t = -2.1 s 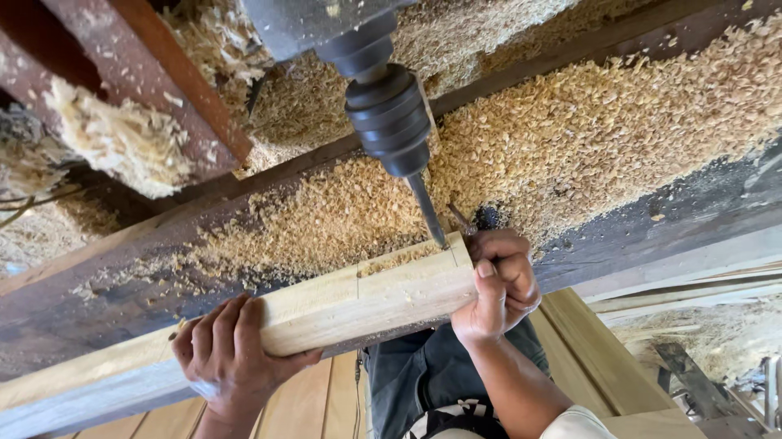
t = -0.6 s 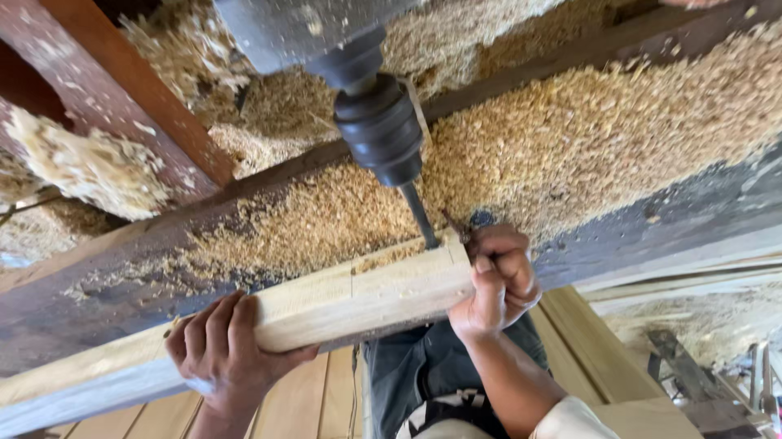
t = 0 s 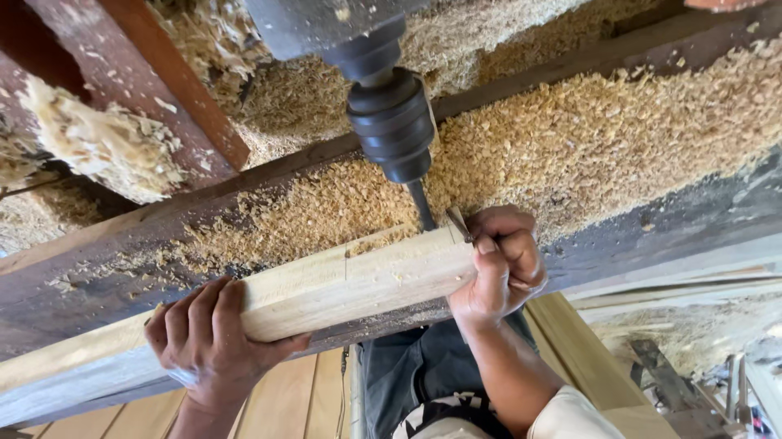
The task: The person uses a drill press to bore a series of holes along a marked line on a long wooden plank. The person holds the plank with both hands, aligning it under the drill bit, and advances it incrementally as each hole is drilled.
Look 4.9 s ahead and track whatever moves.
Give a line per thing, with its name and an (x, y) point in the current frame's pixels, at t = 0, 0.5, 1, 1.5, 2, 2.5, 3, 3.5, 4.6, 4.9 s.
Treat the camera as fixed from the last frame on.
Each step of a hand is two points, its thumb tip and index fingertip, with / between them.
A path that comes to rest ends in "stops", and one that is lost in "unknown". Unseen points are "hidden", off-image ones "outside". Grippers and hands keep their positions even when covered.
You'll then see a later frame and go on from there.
long pale wooden plank: (238, 315) (246, 326) (244, 315) (250, 314) (252, 313) (247, 314) (258, 320) (255, 312) (279, 314) (272, 311)
left hand: (310, 326)/(234, 290) (325, 338)/(252, 303) (319, 330)/(242, 292) (321, 331)/(248, 290) (326, 332)/(253, 294) (321, 333)/(248, 296) (334, 336)/(263, 302) (329, 335)/(256, 295) (350, 331)/(281, 293) (342, 331)/(269, 290)
right hand: (484, 247)/(487, 264) (493, 269)/(490, 284) (497, 253)/(496, 269) (495, 249)/(486, 231) (493, 274)/(491, 245) (494, 265)/(490, 238) (495, 274)/(492, 249) (500, 268)/(495, 239) (515, 277)/(510, 250) (512, 265)/(510, 237)

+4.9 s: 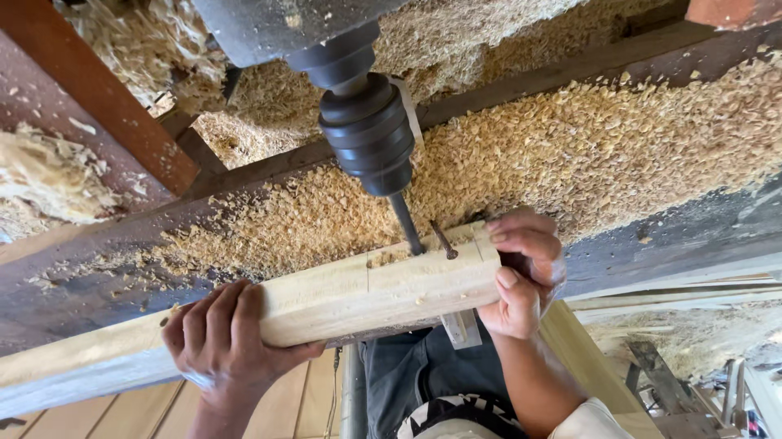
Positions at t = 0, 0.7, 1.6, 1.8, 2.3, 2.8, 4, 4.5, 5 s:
long pale wooden plank: (252, 317) (264, 320) (268, 311) (260, 309) (261, 322) (269, 306) (260, 305) (250, 313) (209, 316)
left hand: (326, 336)/(252, 292) (342, 332)/(271, 293) (347, 331)/(273, 285) (341, 325)/(265, 284) (346, 333)/(273, 289) (348, 323)/(274, 278) (354, 321)/(276, 272) (293, 325)/(208, 287) (234, 317)/(171, 293)
right hand: (503, 277)/(503, 248) (514, 277)/(512, 247) (529, 278)/(524, 256) (530, 263)/(530, 228) (522, 269)/(523, 237) (537, 261)/(539, 230) (550, 249)/(550, 217) (550, 241)/(552, 214) (515, 241)/(519, 228)

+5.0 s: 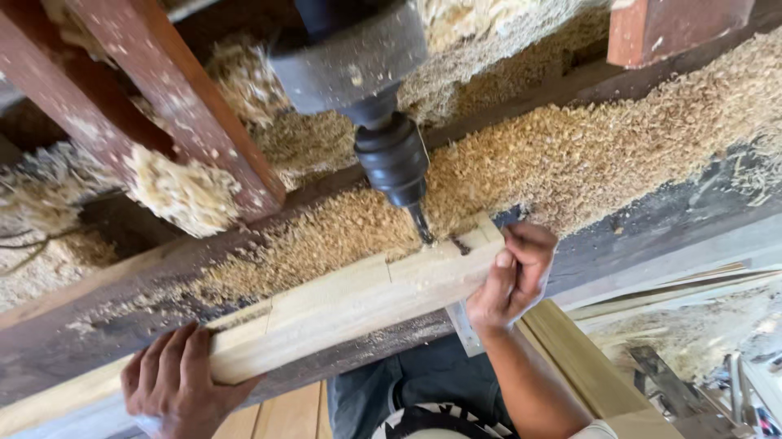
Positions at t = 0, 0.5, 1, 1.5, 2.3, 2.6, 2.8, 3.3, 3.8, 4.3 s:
long pale wooden plank: (250, 339) (237, 345) (284, 317) (232, 339) (245, 321) (244, 329) (223, 335) (219, 337) (274, 316) (299, 335)
left hand: (261, 347)/(204, 327) (238, 367)/(177, 344) (310, 334)/(249, 303) (255, 359)/(193, 332) (255, 342)/(186, 310) (264, 348)/(197, 314) (237, 350)/(170, 330) (227, 356)/(161, 335) (285, 334)/(221, 309) (311, 347)/(252, 318)
right hand: (508, 249)/(510, 238) (470, 271)/(471, 261) (566, 240)/(567, 230) (488, 264)/(492, 249) (503, 248)/(502, 237) (508, 251)/(509, 239) (472, 260)/(475, 249) (464, 266)/(467, 256) (533, 248)/(535, 237) (542, 269)/(543, 259)

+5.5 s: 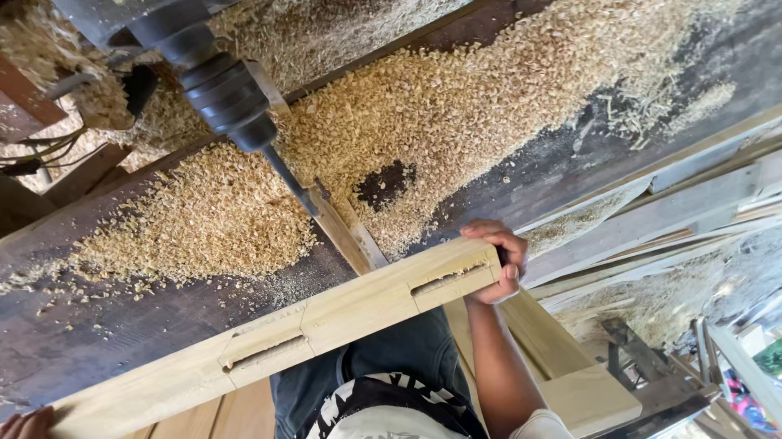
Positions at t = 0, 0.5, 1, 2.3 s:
long pale wooden plank: (257, 348) (234, 355) (278, 361) (406, 275)
right hand: (511, 267)/(491, 237) (513, 251)/(492, 227) (581, 241)/(546, 214) (748, 117)/(676, 92)

